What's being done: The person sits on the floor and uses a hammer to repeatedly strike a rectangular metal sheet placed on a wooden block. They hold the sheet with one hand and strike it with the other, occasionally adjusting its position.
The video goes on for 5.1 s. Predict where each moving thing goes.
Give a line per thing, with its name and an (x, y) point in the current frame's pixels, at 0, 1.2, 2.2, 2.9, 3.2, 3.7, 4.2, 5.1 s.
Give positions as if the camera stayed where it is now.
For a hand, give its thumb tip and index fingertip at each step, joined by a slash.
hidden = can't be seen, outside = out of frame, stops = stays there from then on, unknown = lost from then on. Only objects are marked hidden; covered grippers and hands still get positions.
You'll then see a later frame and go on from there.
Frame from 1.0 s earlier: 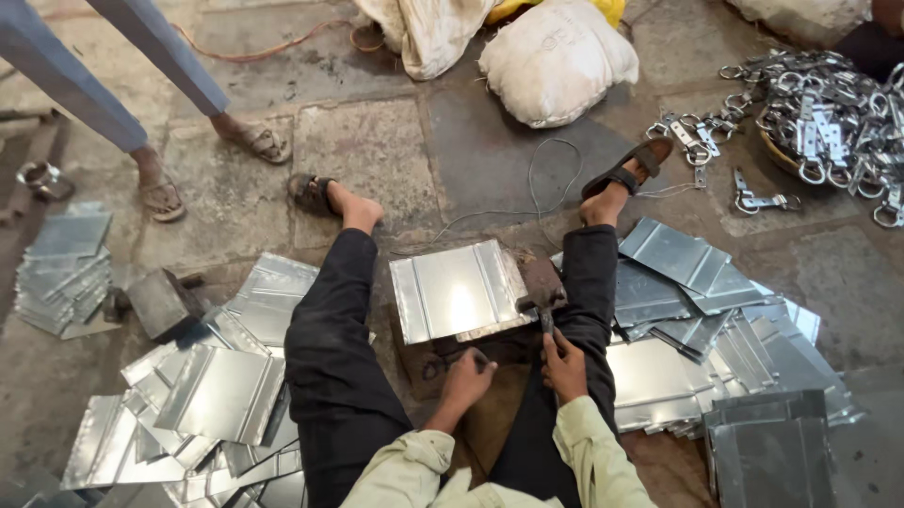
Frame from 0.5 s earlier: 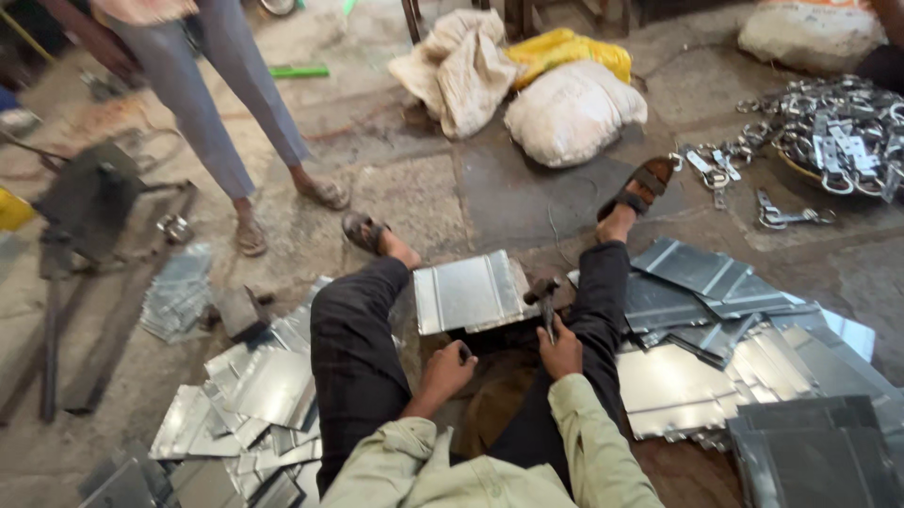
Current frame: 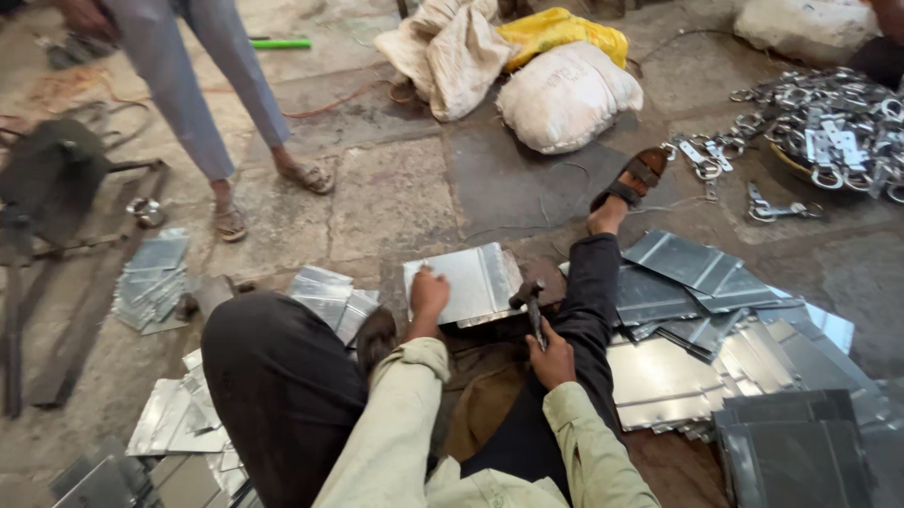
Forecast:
ball-peen hammer: (534, 310) (545, 324) (530, 292) (535, 295) (534, 296) (507, 296) (522, 298) (509, 314)
ridged rectangular metal sheet: (458, 284) (487, 300) (464, 269) (471, 269) stops
left hand: (442, 275)/(429, 268) (454, 294)/(438, 299) (463, 285)/(424, 287) stops
right hand: (528, 336)/(542, 315) (535, 346)/(553, 323) (522, 321)/(523, 335) (528, 320)/(537, 328) (527, 331)/(533, 341) (514, 317)/(523, 333) (517, 333)/(525, 342) (515, 341)/(523, 349)

